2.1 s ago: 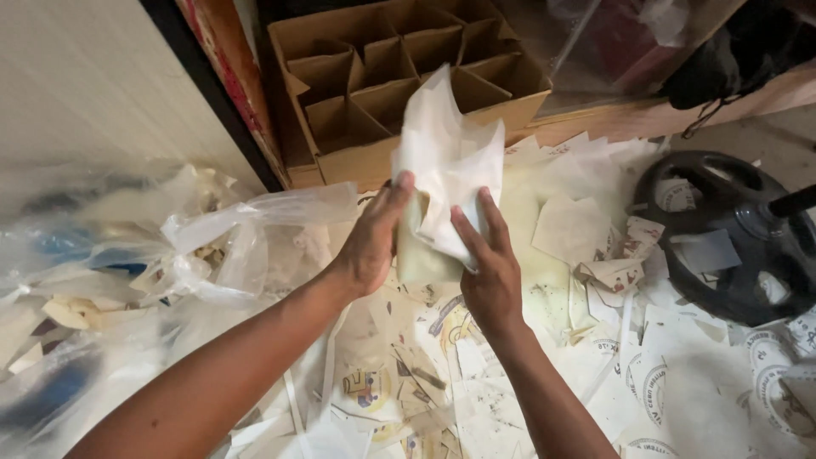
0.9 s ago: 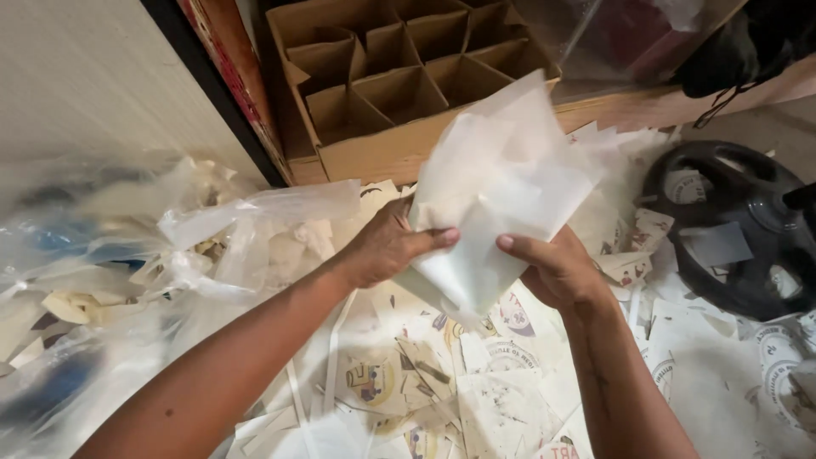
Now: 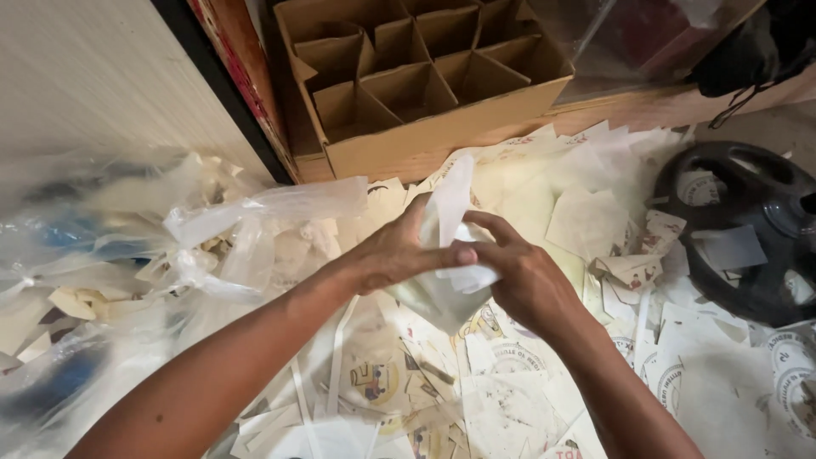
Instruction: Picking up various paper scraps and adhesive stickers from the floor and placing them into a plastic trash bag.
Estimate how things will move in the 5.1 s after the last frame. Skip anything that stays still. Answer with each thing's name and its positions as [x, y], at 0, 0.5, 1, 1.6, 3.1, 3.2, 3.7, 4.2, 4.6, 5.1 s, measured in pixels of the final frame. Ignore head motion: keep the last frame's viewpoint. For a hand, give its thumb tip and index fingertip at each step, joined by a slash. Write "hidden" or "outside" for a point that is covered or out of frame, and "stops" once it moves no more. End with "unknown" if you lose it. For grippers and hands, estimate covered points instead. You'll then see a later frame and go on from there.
folded white translucent sheets: [449, 261] [435, 250] [453, 286] [480, 284] [171, 265] [175, 258] [181, 246] [144, 297] [174, 278] [99, 372]
clear plastic trash bag: [140, 280] [140, 280] [140, 280] [140, 280] [3, 389] outside [5, 387] outside [7, 389] [27, 391]
left hand: [463, 250]/[444, 195] [435, 224]/[442, 207] [451, 257]/[464, 208] [411, 320]/[446, 220] [132, 291]/[122, 282] [136, 283]/[121, 267] [172, 268]/[126, 221] [128, 366]/[95, 315] [101, 318]/[106, 306] outside
right hand: [499, 267]/[451, 250] [464, 290]/[457, 234] [476, 280]/[488, 266] [465, 266]/[486, 257] [6, 224]/outside outside [77, 275]/[52, 248] [128, 289]/[95, 278] [122, 244]/[89, 247] [111, 302]/[84, 248]

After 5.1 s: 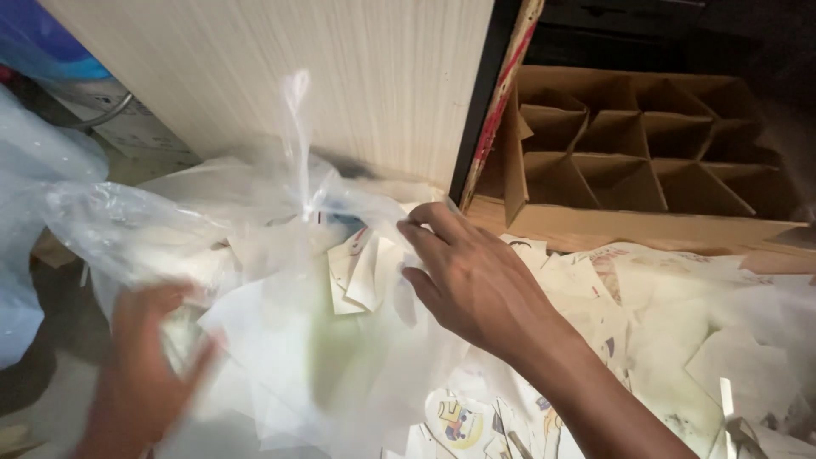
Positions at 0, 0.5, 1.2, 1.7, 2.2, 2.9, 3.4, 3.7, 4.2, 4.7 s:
clear plastic trash bag: [255, 293] [274, 288] [301, 275] [302, 291] [302, 268] [374, 252] stops
large translucent film sheet: [720, 325] [720, 325] [720, 325] [720, 325] [720, 325] [720, 325] [720, 325] [720, 325] [766, 331] [753, 323]
left hand: [220, 337]/[219, 307] [328, 404]/[349, 361] [328, 321]/[341, 310] [339, 340]/[373, 312] [364, 323]/[369, 310] [657, 322]/[648, 308] [616, 318]/[608, 308] [614, 314]/[608, 307] [620, 320]/[618, 311] [612, 308]/[610, 299]
right hand: [407, 274]/[405, 227] [389, 300]/[389, 240] [472, 378]/[467, 363] [480, 419]/[464, 395] [487, 376]/[475, 356] [713, 397]/[715, 383] [695, 300]/[691, 268] [702, 323]/[696, 272] [706, 335]/[700, 288] [758, 356]/[749, 339]

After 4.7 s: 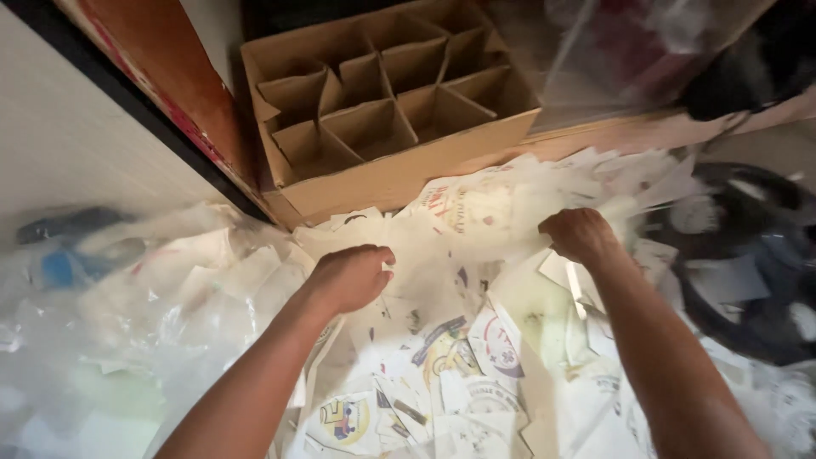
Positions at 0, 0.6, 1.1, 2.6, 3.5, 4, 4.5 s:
large translucent film sheet: [567, 204] [558, 165] [520, 217] [556, 143] [503, 107] [492, 135] [534, 199]
left hand: [386, 274]/[389, 263] [410, 261]/[406, 230] [470, 275]/[467, 208] [450, 207]/[430, 142] [465, 200]/[480, 186] [482, 220]/[483, 198] [368, 263]/[340, 243]
right hand: [555, 242]/[546, 229] [616, 219]/[624, 198] [549, 223]/[533, 205] [511, 215]/[517, 158] [492, 188]/[531, 126] [472, 204]/[494, 153] [538, 228]/[548, 199]

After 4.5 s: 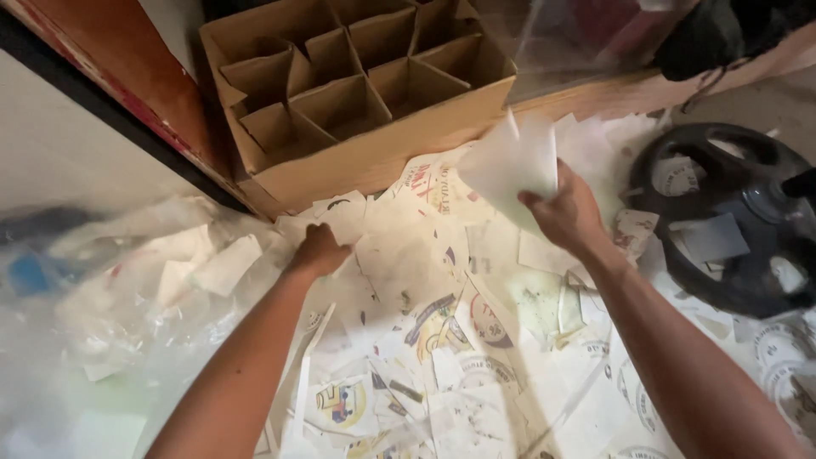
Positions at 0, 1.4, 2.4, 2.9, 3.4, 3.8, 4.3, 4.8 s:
large translucent film sheet: [516, 172] [421, 240] [573, 167] [619, 163] [529, 162] [469, 195] [424, 210] [409, 205]
bunch of printed paper scraps: [389, 249] [352, 245] [400, 278] [438, 274] [405, 252] [426, 278] [392, 276] [456, 260]
left hand: [356, 246]/[326, 228] [330, 245]/[319, 229] [417, 198]/[407, 184] [437, 192]/[426, 152] [398, 172]/[399, 142] [398, 174]/[435, 152] [398, 208]/[405, 176] [377, 220]/[398, 181]
right hand: [520, 194]/[527, 165] [446, 253]/[447, 224] [580, 215]/[586, 185] [612, 185]/[630, 145] [539, 177]/[541, 153] [469, 204]/[477, 180] [501, 215]/[485, 188] [556, 205]/[511, 217]

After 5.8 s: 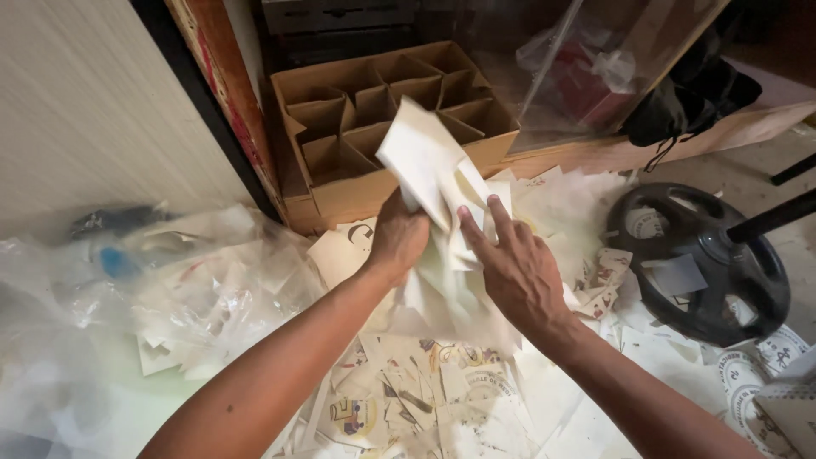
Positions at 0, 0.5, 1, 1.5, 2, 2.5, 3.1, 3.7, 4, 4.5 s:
large translucent film sheet: [440, 261] [434, 278] [434, 257] [469, 244] [506, 229] [490, 218] [440, 164] [490, 220] [456, 222] [422, 242]
bunch of printed paper scraps: [440, 210] [441, 214] [501, 187] [471, 179] [513, 216] [490, 205] [434, 138] [497, 201] [457, 209] [422, 235]
left hand: [430, 206]/[425, 185] [442, 210]/[437, 206] [420, 174]/[443, 167] [407, 162]/[388, 132] [467, 282]/[493, 239] [492, 271]/[476, 194] [397, 178]/[397, 166] [434, 220]/[453, 217] [437, 218]/[437, 197] [405, 205]/[425, 197]
right hand: [499, 252]/[467, 210] [487, 262]/[468, 218] [510, 280]/[517, 228] [524, 298]/[534, 262] [503, 285]/[507, 238] [518, 226]/[479, 224] [515, 238]/[505, 231] [644, 192]/[571, 174] [496, 284]/[512, 193] [435, 325]/[432, 237]

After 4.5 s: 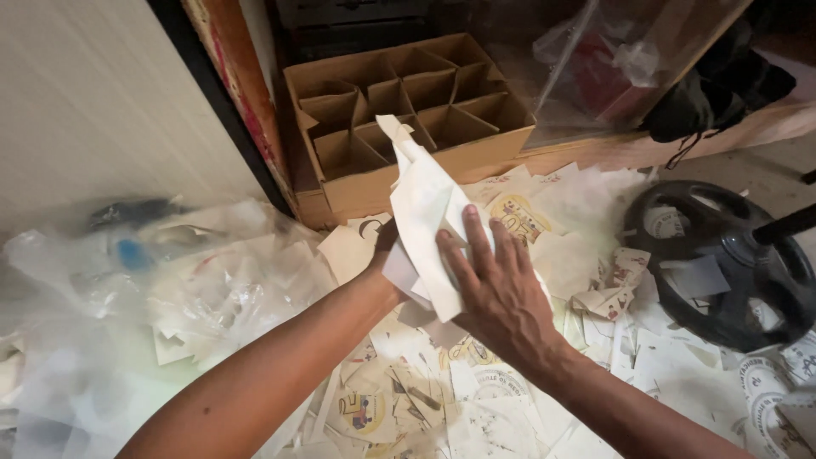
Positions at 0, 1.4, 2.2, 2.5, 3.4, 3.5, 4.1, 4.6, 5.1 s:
clear plastic trash bag: [159, 319] [159, 319] [159, 319] [159, 319] [159, 319] [159, 319] outside outside outside
large translucent film sheet: [433, 236] [505, 218] [507, 182] [551, 167] [339, 172] [252, 187] [78, 262] [86, 324] hidden
bunch of printed paper scraps: [433, 229] [512, 243] [512, 214] [542, 193] [339, 195] [258, 218] [82, 280] [98, 319] [34, 335]
left hand: [417, 198]/[437, 191] [505, 249]/[495, 202] [499, 204]/[500, 177] [484, 196]/[456, 190] outside outside/[17, 361] outside outside [65, 393]/[42, 328]
right hand: [444, 319]/[444, 231] [536, 264]/[522, 245] [500, 242]/[507, 189] [537, 213]/[556, 172] [393, 228]/[396, 192] [341, 243]/[342, 200] [99, 315]/[127, 242] [105, 364]/[65, 312] [81, 375]/[42, 329]

